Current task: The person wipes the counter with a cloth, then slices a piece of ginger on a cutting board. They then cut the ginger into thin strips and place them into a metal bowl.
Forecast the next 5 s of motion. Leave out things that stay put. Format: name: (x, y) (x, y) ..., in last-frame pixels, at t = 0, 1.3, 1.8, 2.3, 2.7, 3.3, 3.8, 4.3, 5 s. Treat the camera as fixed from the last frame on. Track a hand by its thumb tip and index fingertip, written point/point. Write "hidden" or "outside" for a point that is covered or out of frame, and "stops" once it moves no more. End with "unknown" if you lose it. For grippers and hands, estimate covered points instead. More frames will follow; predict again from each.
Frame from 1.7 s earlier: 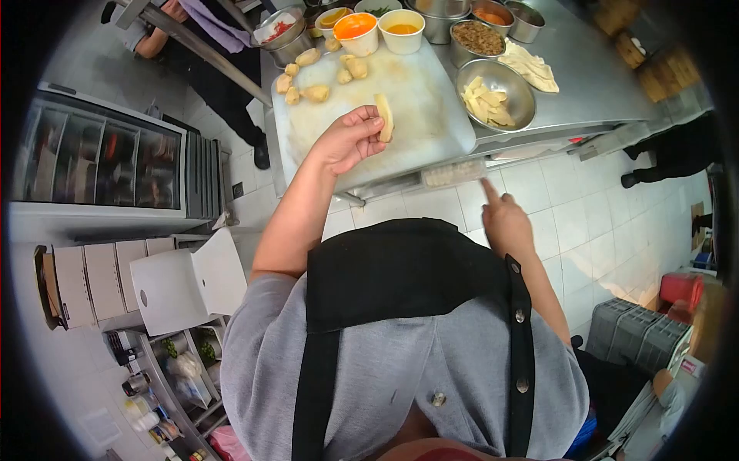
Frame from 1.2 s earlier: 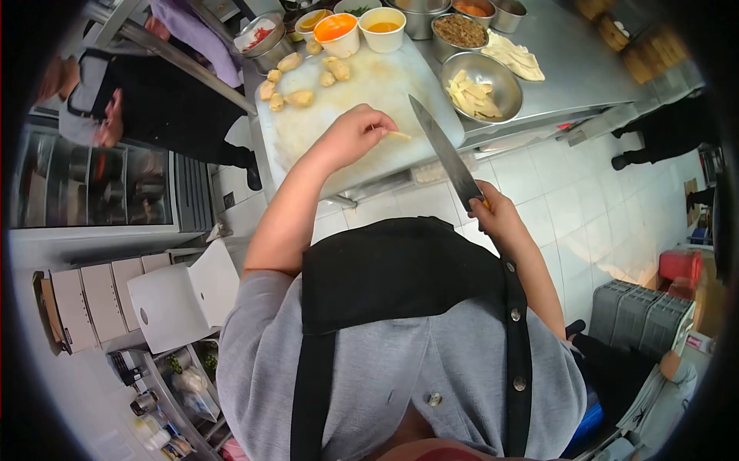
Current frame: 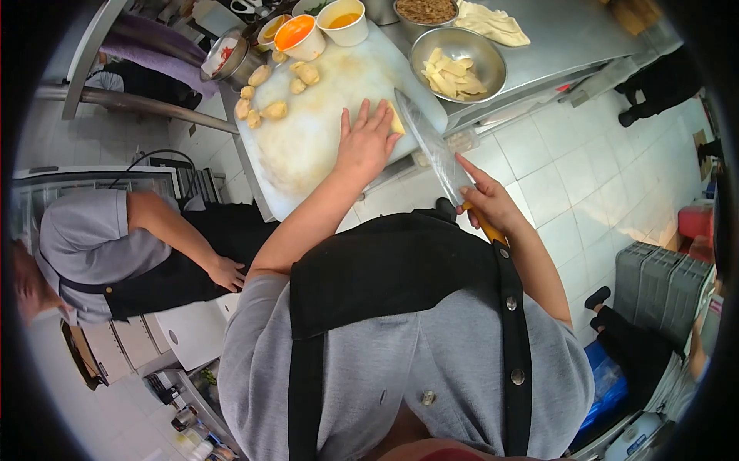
large knife with orange handle: (443, 167) (438, 167) (434, 161) (436, 160) (433, 160) (431, 160) (424, 159) (396, 151) (415, 167)
flat peeled ginger slab: (395, 120) hidden (398, 126) (391, 117) (392, 118) (393, 121) (394, 124) (357, 70) (372, 151)
right hand: (463, 193)/(457, 159) (458, 193)/(452, 160) (451, 184)/(444, 151) (455, 183)/(447, 152) (453, 182)/(444, 148) (450, 180)/(441, 146) (440, 173)/(430, 141) (445, 202)/(416, 163) (458, 201)/(427, 167)

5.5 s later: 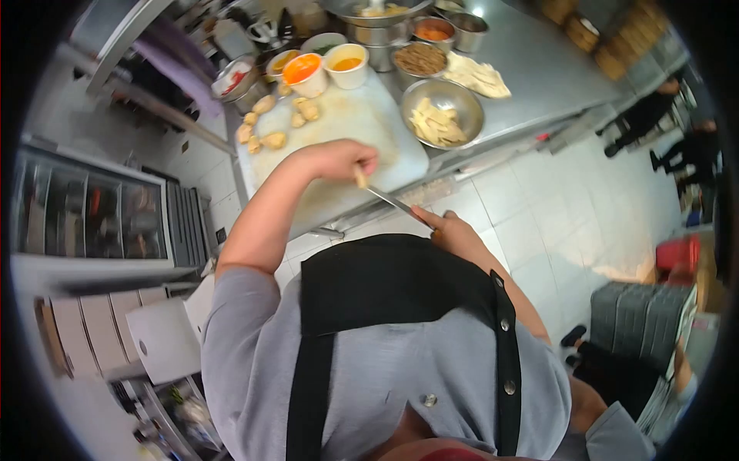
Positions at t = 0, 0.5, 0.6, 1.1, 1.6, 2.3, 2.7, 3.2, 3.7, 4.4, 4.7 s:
large knife with orange handle: (400, 206) (401, 200) (401, 199) (412, 169) (410, 167) (410, 169) (410, 171) (402, 173) (399, 182) (389, 168) (398, 177)
peeled ginger chunk: (254, 145) (254, 145) (254, 145) (252, 143) (254, 148) (344, 166) (352, 170) (367, 162) stops
left hand: (356, 176)/(363, 173) (440, 120)/(444, 91) (395, 107)/(397, 88) (253, 149)/(249, 140) (251, 151)/(254, 137) (353, 171)/(342, 159) (356, 178)/(350, 167) (369, 161)/(357, 154) stops
right hand: (437, 239)/(415, 208) (437, 231)/(421, 207) (436, 227)/(426, 208) (433, 203)/(440, 200) (430, 206)/(437, 199) (429, 211)/(435, 204) (430, 213)/(435, 204) (425, 216)/(432, 208) (431, 220)/(435, 214) (426, 203)/(423, 196) (440, 219)/(438, 210)

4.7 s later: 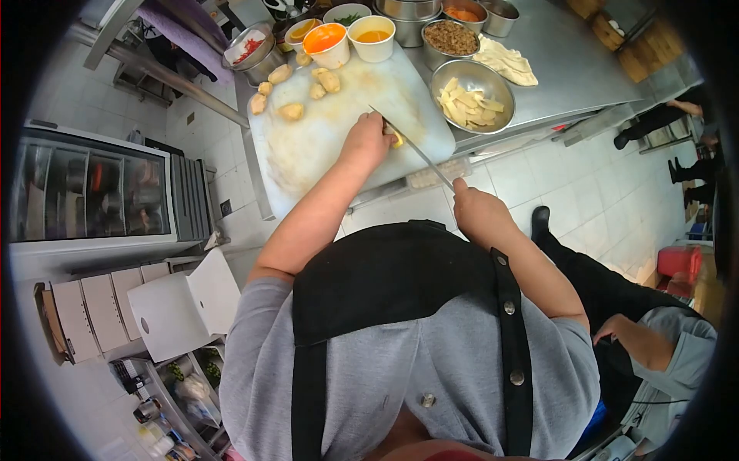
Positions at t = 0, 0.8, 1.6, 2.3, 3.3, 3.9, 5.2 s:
large knife with orange handle: (425, 158) (422, 155) (418, 150) (411, 145) (414, 148) (407, 142) (400, 135)
right hand: (465, 205)/(464, 196) (463, 202)/(462, 192) (458, 196)/(457, 188) (447, 187)/(447, 179) (452, 191)/(450, 182) (445, 182)/(443, 176) (433, 170)/(432, 162)

